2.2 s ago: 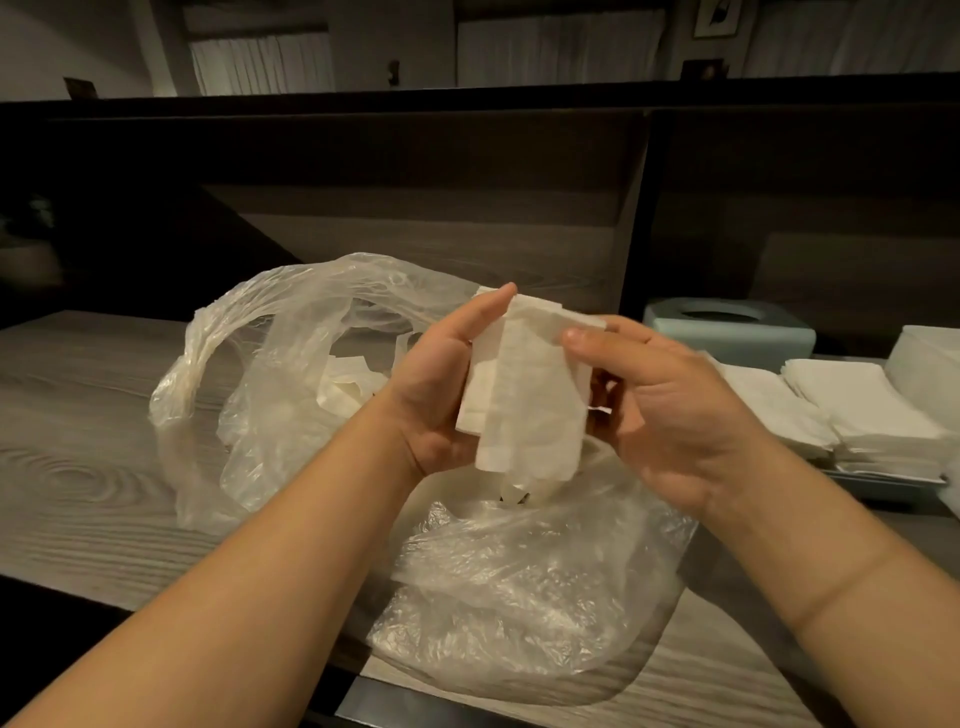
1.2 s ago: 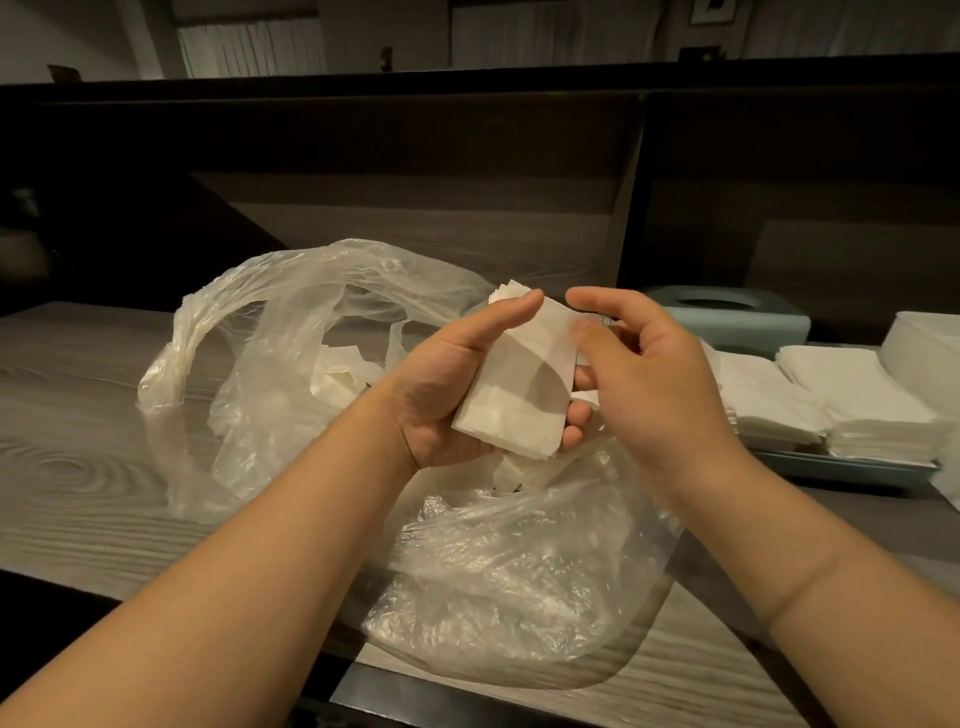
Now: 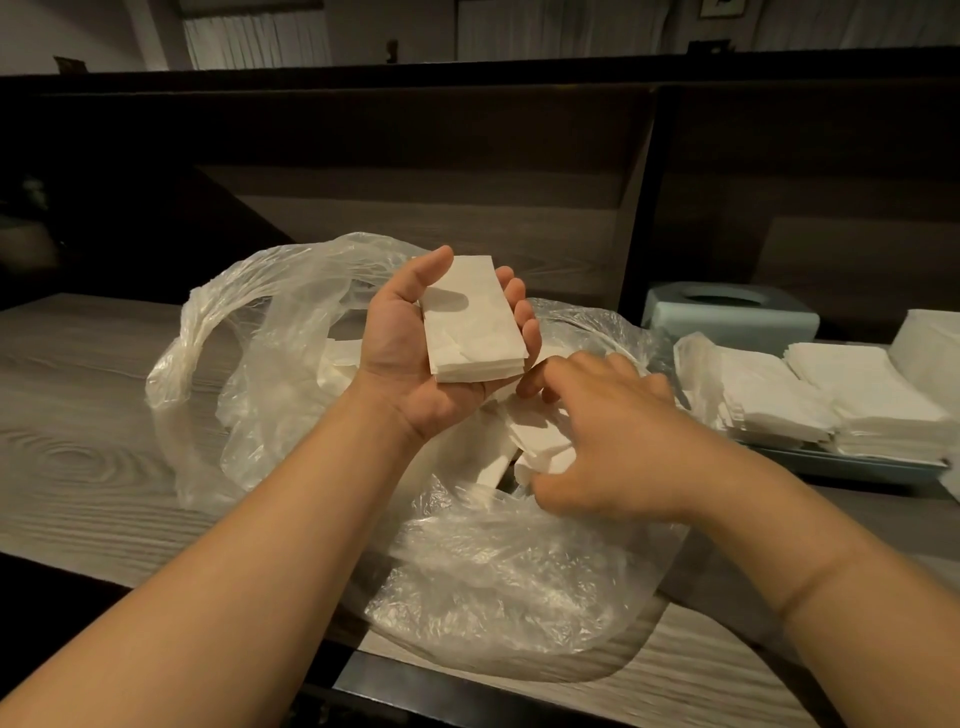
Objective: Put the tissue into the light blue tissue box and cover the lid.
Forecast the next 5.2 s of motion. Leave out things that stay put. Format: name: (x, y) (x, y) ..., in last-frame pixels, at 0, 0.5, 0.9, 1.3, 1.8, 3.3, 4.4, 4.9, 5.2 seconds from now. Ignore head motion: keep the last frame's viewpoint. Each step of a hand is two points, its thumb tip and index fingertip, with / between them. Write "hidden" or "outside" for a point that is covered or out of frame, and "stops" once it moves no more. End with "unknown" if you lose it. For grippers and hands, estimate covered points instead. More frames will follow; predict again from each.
stack of white folded tissues: (471, 318) (469, 320) (481, 336) (506, 368) (509, 345) (511, 336) (478, 320) stops
crumpled white tissue: (543, 438) (544, 399) (560, 339) (556, 361) (578, 343) hidden hidden hidden hidden
folded white tissue: hidden hidden hidden hidden hidden hidden (569, 432) (561, 434) (557, 415)
left hand: (465, 255)/(523, 271) (462, 257)/(519, 272) (514, 277)/(565, 301) (524, 271)/(596, 335) (519, 267)/(583, 309) (534, 281)/(580, 303) (485, 262)/(528, 279) stops
right hand: (516, 467)/(521, 393) (545, 378)/(557, 394) (588, 297)/(565, 287) (574, 318)/(560, 313) (608, 281)/(594, 292) (600, 330)/(597, 336) (580, 454)/(531, 412) (540, 461)/(529, 408) (553, 419)/(547, 421)

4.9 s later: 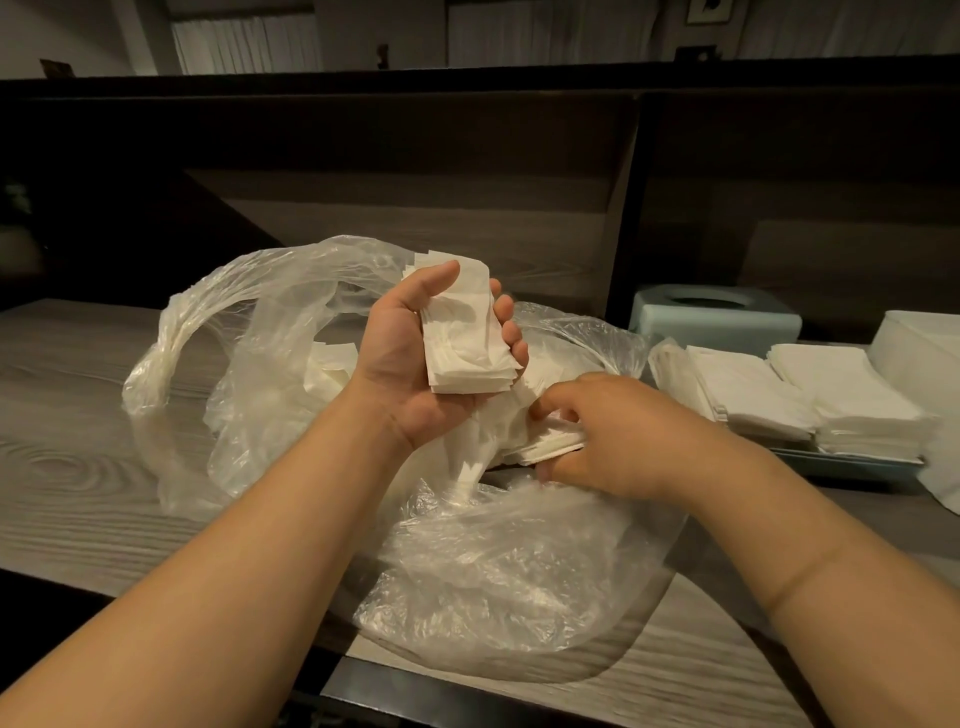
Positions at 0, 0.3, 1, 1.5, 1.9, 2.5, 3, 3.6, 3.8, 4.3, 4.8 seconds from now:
stack of white folded tissues: (462, 324) (460, 324) (447, 318) (449, 320) (450, 320) (450, 320) (452, 322) (453, 322) (450, 322) (499, 368) (517, 379)
folded white tissue: (549, 435) (545, 416) (537, 429) (522, 446) (522, 443) (534, 433) (541, 429) (547, 419) (543, 396) (516, 372) (540, 371)
left hand: (473, 270)/(513, 284) (470, 271)/(510, 284) (444, 260)/(482, 276) (447, 263)/(487, 279) (447, 262)/(487, 281) (453, 264)/(489, 280) (453, 264)/(489, 281) (453, 266)/(492, 282) (451, 265)/(491, 281) (520, 285)/(584, 334) (532, 284)/(581, 341)
right hand: (528, 463)/(517, 410) (541, 420)/(535, 423) (551, 400)/(561, 334) (512, 441)/(541, 397) (522, 397)/(532, 381) (549, 396)/(575, 396) (572, 378)/(569, 374) (568, 384)/(571, 356) (566, 340)/(557, 340) (558, 314)/(552, 293) (563, 304)/(567, 295)

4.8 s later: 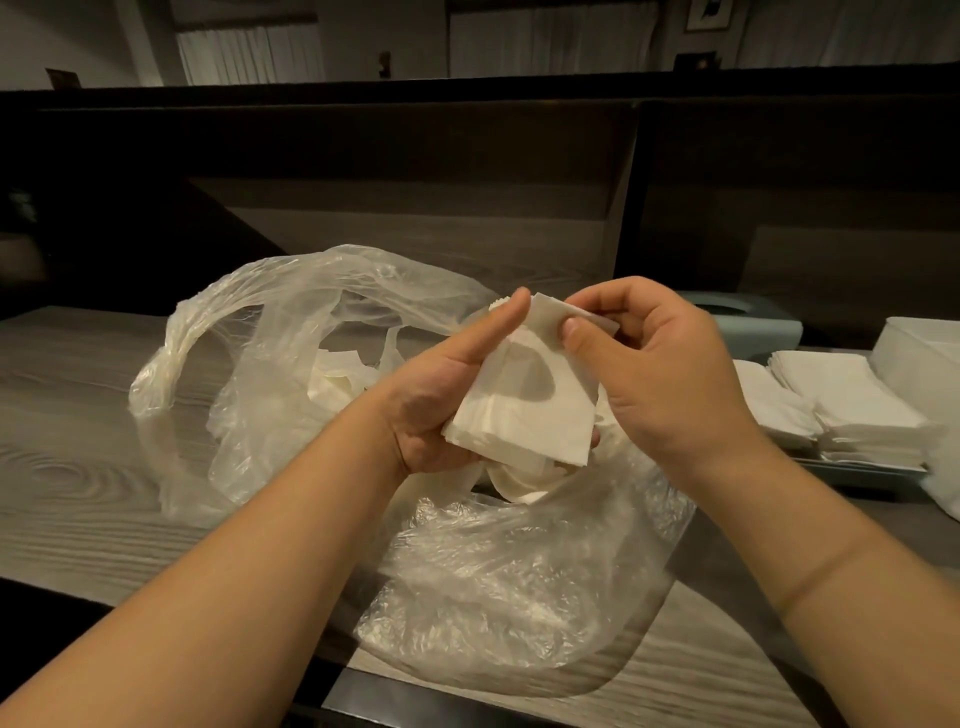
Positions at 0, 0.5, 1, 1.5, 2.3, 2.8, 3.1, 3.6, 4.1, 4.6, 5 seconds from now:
stack of white folded tissues: (518, 387) (523, 394) (487, 337) (471, 331) (470, 332) (467, 332) (468, 331) (464, 331) (463, 335) (506, 393) (516, 395)
small bunch of white tissues: (528, 480) (528, 480) (528, 480) (530, 454) (518, 444) (550, 441) (554, 422) (563, 394) (617, 344) (576, 403) (571, 400)
left hand: (532, 294)/(581, 350) (571, 339)/(618, 370) (505, 288)/(552, 305) (480, 275)/(522, 296) (480, 281)/(522, 298) (477, 280)/(517, 296) (476, 278)/(517, 294) (474, 279)/(515, 295) (480, 284)/(509, 296) (537, 322)/(578, 353) (540, 303)/(590, 365)
right hand: (563, 313)/(567, 304) (567, 315)/(562, 318) (575, 337)/(564, 333) (511, 478)/(525, 408) (496, 456)/(527, 421) (543, 418)/(553, 401) (569, 381)/(577, 390) (581, 338)/(565, 345) (660, 293)/(609, 280) (567, 340)/(565, 357) (558, 336)/(545, 336)

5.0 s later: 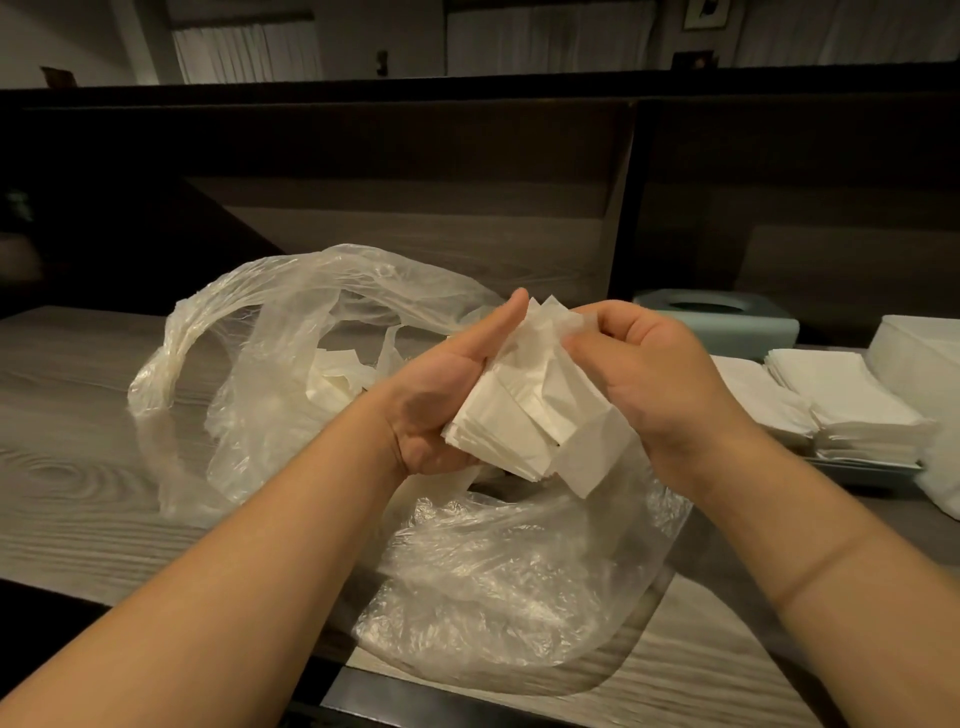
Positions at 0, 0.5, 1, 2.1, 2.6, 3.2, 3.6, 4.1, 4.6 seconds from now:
stack of white folded tissues: (513, 393) (514, 397) (488, 370) (486, 361) (521, 377) (509, 383) (526, 385) (515, 379) (505, 358)
small bunch of white tissues: (567, 398) (578, 402) (538, 313) (560, 325) (537, 362) (573, 347) (551, 367) (604, 367) hidden
left hand: (537, 302)/(587, 363) (548, 370)/(573, 378) (507, 319)/(547, 339) (497, 284)/(543, 314) (519, 296)/(595, 342) (520, 287)/(585, 341) (535, 288)/(604, 355) (533, 302)/(594, 354) (519, 288)/(573, 335)
right hand: (555, 334)/(542, 334) (620, 304)/(588, 326) (564, 307)/(574, 294) (589, 294)/(576, 276) (563, 318)/(557, 309) (623, 292)/(604, 305) (576, 306)/(565, 314) (617, 286)/(625, 313) (605, 295)/(595, 290)

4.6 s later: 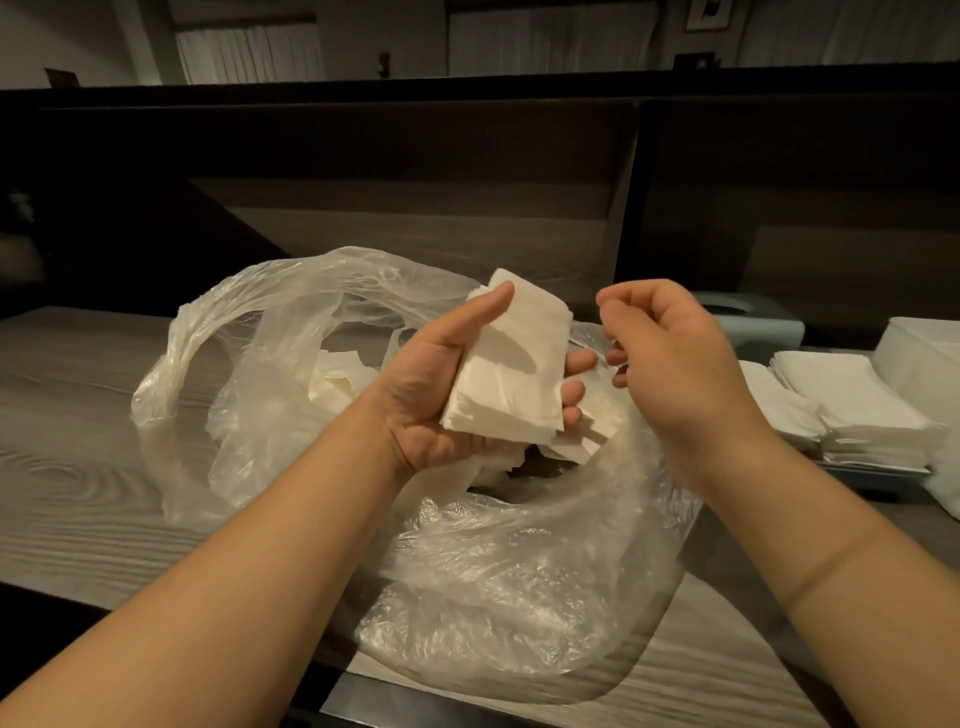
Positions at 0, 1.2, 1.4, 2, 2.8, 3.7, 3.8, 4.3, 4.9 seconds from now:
stack of white folded tissues: (509, 360) (456, 323) (457, 324) (461, 325) (513, 384) (521, 388) (521, 388) (516, 380) (481, 332)
few folded white tissues: hidden (495, 436) (512, 416) (593, 353) (536, 369) (541, 369) (538, 370) hidden hidden
folded white tissue: hidden hidden hidden (579, 442) (579, 442) (579, 442) (579, 442) (579, 442) (560, 425)
left hand: (523, 290)/(578, 336) (453, 258)/(506, 284) (453, 260)/(506, 285) (456, 263)/(507, 289) (542, 320)/(596, 356) (536, 303)/(598, 355) (537, 301)/(604, 359) (555, 336)/(603, 347) (486, 284)/(531, 300)
right hand: (610, 296)/(600, 292) (517, 391)/(529, 408) (519, 379)/(527, 378) (606, 332)/(590, 326) (569, 328)/(554, 307) (557, 330)/(551, 324) (554, 330)/(554, 313) (593, 297)/(586, 270) (530, 437)/(541, 405)

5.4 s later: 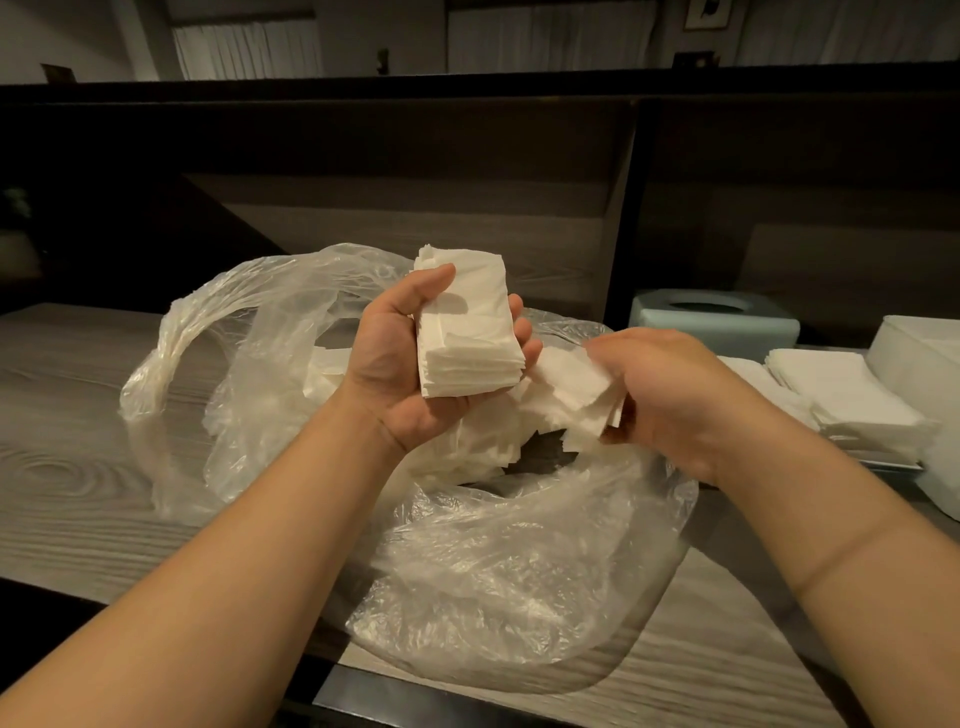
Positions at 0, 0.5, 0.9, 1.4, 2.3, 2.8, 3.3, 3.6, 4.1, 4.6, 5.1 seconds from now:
stack of white folded tissues: (466, 324) (466, 325) (468, 325) (469, 327) (498, 355) (548, 433) (855, 477) (895, 543) (881, 551) (901, 579) (902, 576)
folded white tissue: (573, 393) (557, 416) (556, 424) (560, 408) (582, 411) stops
left hand: (467, 271)/(516, 286) (470, 273)/(519, 293) (470, 274)/(520, 292) (472, 275)/(517, 294) (511, 313)/(563, 326) (577, 454)/(652, 416) (870, 499)/(819, 446) (930, 591)/(887, 508) (906, 612)/(865, 508) (918, 612)/(870, 504) (928, 604)/(874, 510)
right hand: (577, 354)/(564, 360) (558, 455)/(527, 358) (566, 466)/(524, 365) (559, 378)/(546, 358) (554, 319)/(562, 262) (557, 412)/(540, 354) (885, 480)/(886, 415) (920, 547)/(939, 502) (931, 592)/(918, 460) (927, 612)/(921, 497) (927, 595)/(930, 531)

